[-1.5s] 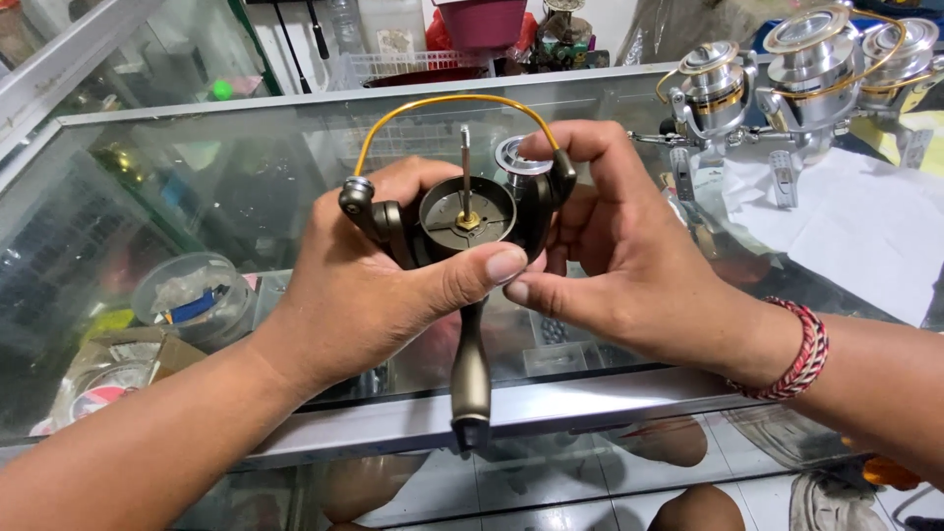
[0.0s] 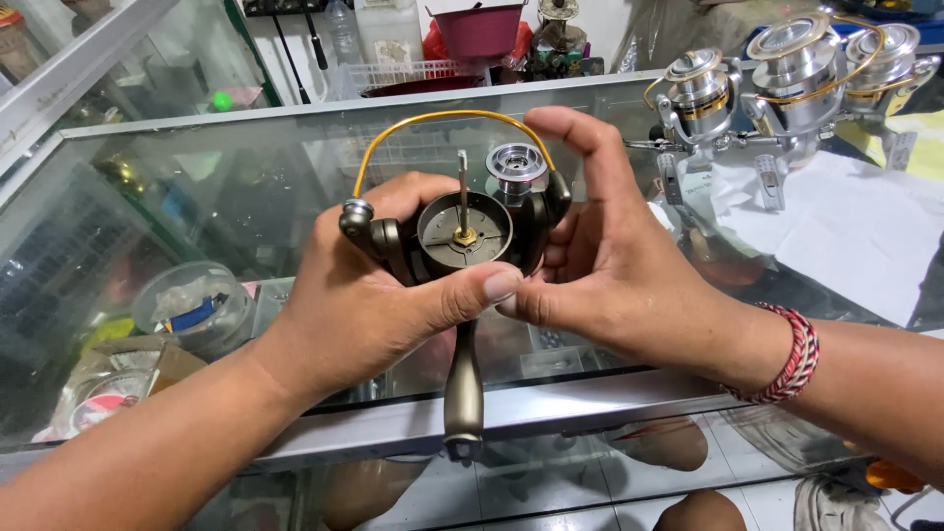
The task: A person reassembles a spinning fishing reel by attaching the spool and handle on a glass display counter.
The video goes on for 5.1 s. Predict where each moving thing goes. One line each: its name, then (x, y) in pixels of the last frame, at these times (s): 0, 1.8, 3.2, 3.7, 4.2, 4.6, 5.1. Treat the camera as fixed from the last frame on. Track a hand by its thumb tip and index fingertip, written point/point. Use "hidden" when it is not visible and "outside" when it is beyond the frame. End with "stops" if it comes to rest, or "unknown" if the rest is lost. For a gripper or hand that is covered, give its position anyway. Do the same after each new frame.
dark spinning reel body with gold bail: (465, 243) (421, 274) (428, 280) (407, 265) (383, 233) (386, 232) (391, 232)
right hand: (494, 288)/(521, 129) (499, 317)/(506, 293) (510, 317)/(515, 293) (533, 271)/(504, 231) (507, 272)/(514, 273) (484, 270)/(478, 262) (488, 270)/(484, 268)

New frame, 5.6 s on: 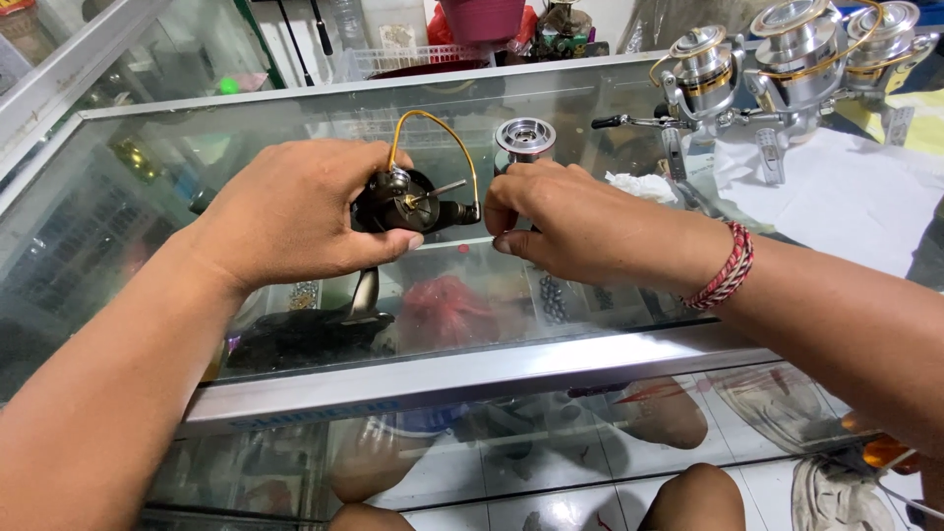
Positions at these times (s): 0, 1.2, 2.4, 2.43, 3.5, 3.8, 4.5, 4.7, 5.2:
dark spinning reel body with gold bail: (403, 204) (420, 212) stops
left hand: (403, 240)/(399, 174) (417, 247)/(397, 197) (418, 247)/(396, 199) (418, 248)/(396, 199) (418, 250)/(400, 200) (419, 249)/(399, 201) (420, 251)/(409, 190) stops
right hand: (507, 243)/(505, 242) (485, 190)/(479, 194) (486, 210)/(474, 209) (486, 209)/(474, 209) (492, 193)/(479, 209) (489, 201)/(472, 208) (494, 194)/(474, 203) (491, 191)/(473, 199) (486, 196)/(473, 199)

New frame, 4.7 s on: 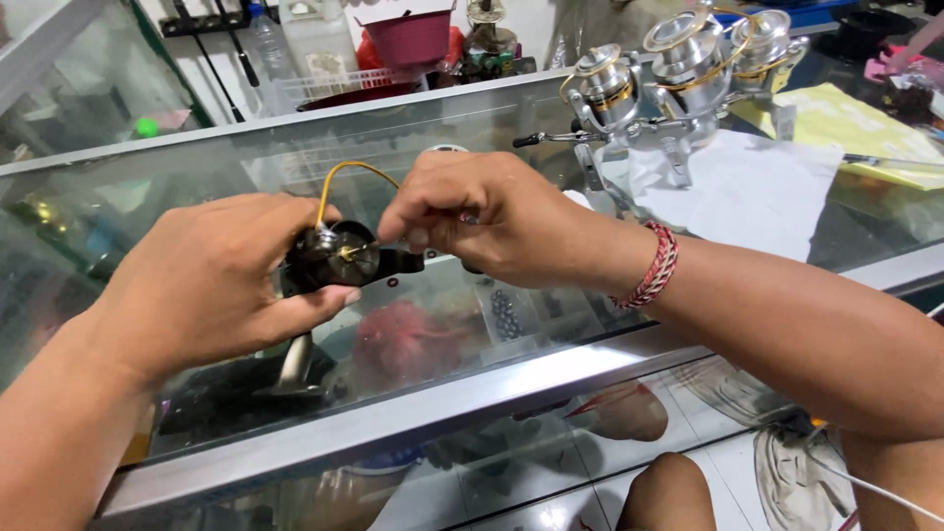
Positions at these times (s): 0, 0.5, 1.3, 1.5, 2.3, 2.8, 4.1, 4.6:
dark spinning reel body with gold bail: (339, 255) (340, 256) (345, 256) (344, 256) (344, 256) (344, 253) (322, 236) (328, 238)
small silver toothed washer: hidden (407, 234) (405, 239) (404, 239) hidden hidden (429, 251) (404, 243)
left hand: (339, 291)/(329, 228) (346, 290)/(328, 233) (343, 291)/(321, 244) (343, 290)/(322, 242) (344, 289)/(316, 244) (344, 289)/(322, 241) (331, 274)/(300, 217) (338, 275)/(301, 223)
right hand: (405, 228)/(386, 239) (401, 233)/(388, 237) (404, 237)/(391, 241) (407, 229)/(395, 245) (412, 232)/(391, 252) (412, 250)/(387, 245) (436, 264)/(436, 250) (441, 252)/(442, 259)

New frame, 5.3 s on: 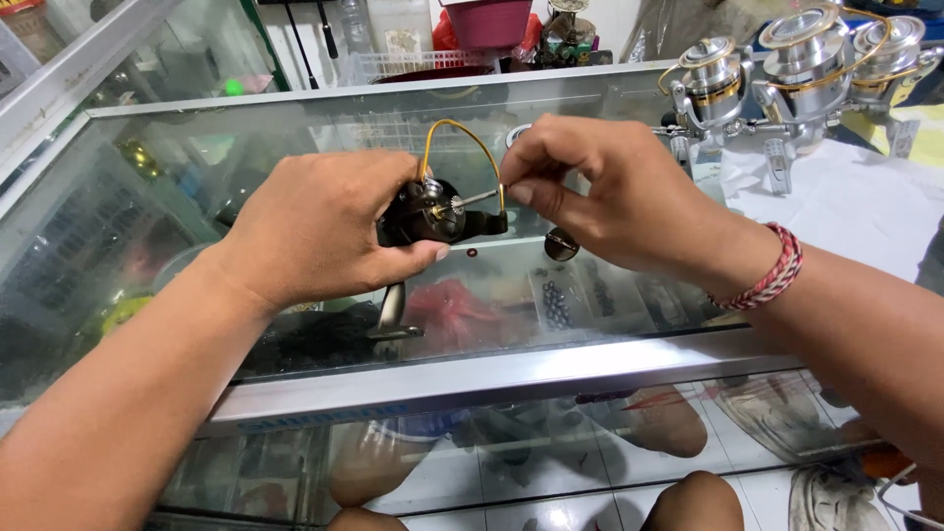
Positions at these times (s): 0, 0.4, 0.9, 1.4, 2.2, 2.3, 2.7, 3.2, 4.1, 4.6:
small silver toothed washer: (456, 202) (460, 207) (462, 207) (462, 206) (451, 193) (449, 192) (444, 186) (446, 186) (473, 212) (472, 210)
small red washer: hidden (503, 197) (491, 200) hidden hidden hidden (450, 184) (451, 185) (479, 211) (476, 208)
small red washer: (472, 252) (472, 252) (472, 252) (472, 252) (472, 252) (472, 252) (472, 252) hidden hidden (510, 199)
left hand: (431, 249)/(414, 187) (435, 249)/(420, 191) (432, 248)/(419, 193) (432, 248)/(417, 193) (434, 245)/(409, 208) (436, 243)/(409, 202) (426, 234)/(386, 187) (427, 234)/(387, 186) (447, 254)/(424, 201) (448, 254)/(421, 205)
right hand: (514, 189)/(509, 191) (504, 197)/(496, 196) (504, 191)/(493, 197) (504, 196)/(486, 199) (489, 209)/(464, 204) (484, 206)/(460, 188) (494, 259)/(475, 247) (502, 269)/(509, 273) (529, 193)/(514, 187) (516, 199)/(501, 192)

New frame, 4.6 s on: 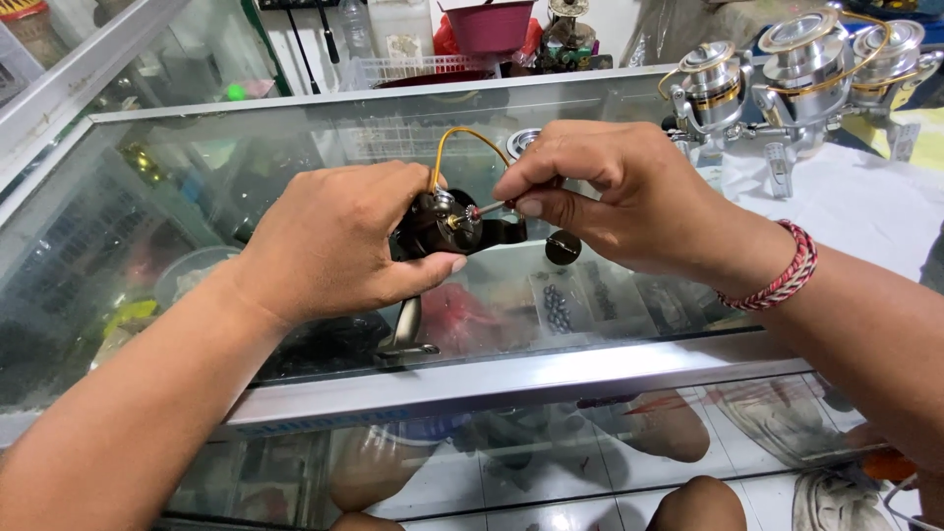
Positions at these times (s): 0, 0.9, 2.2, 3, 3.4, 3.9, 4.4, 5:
right hand: (516, 204)/(501, 196) (543, 183)/(503, 185) (513, 192)/(499, 191) (518, 183)/(504, 203) (500, 200)/(501, 199) (501, 197)/(503, 197) (492, 202)/(500, 198) (508, 196)/(504, 196)

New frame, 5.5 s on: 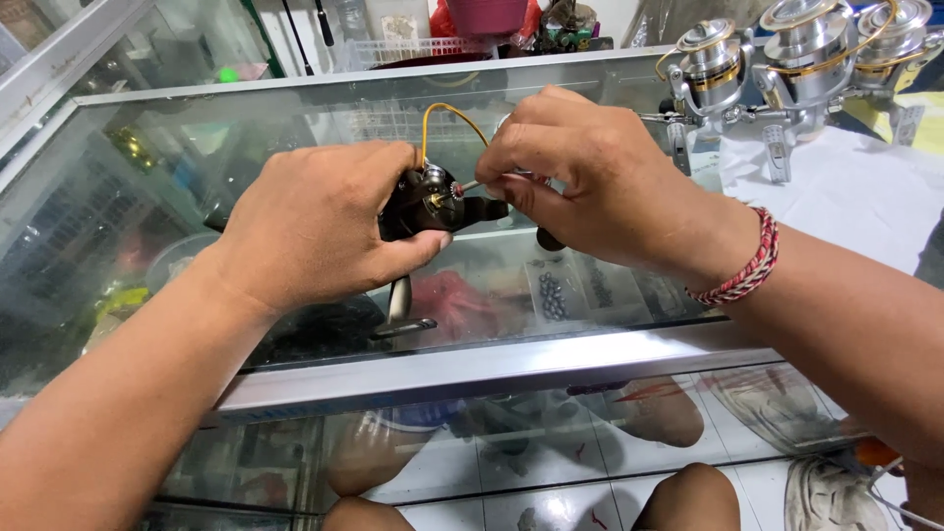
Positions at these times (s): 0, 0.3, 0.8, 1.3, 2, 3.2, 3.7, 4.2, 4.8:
right hand: (506, 170)/(494, 190) (502, 170)/(495, 191) (498, 177)/(490, 192) (495, 181)/(488, 193) (499, 185)/(489, 194) (494, 191)/(496, 194) (491, 188)/(486, 188) (481, 215)/(468, 181) (524, 202)/(513, 191)

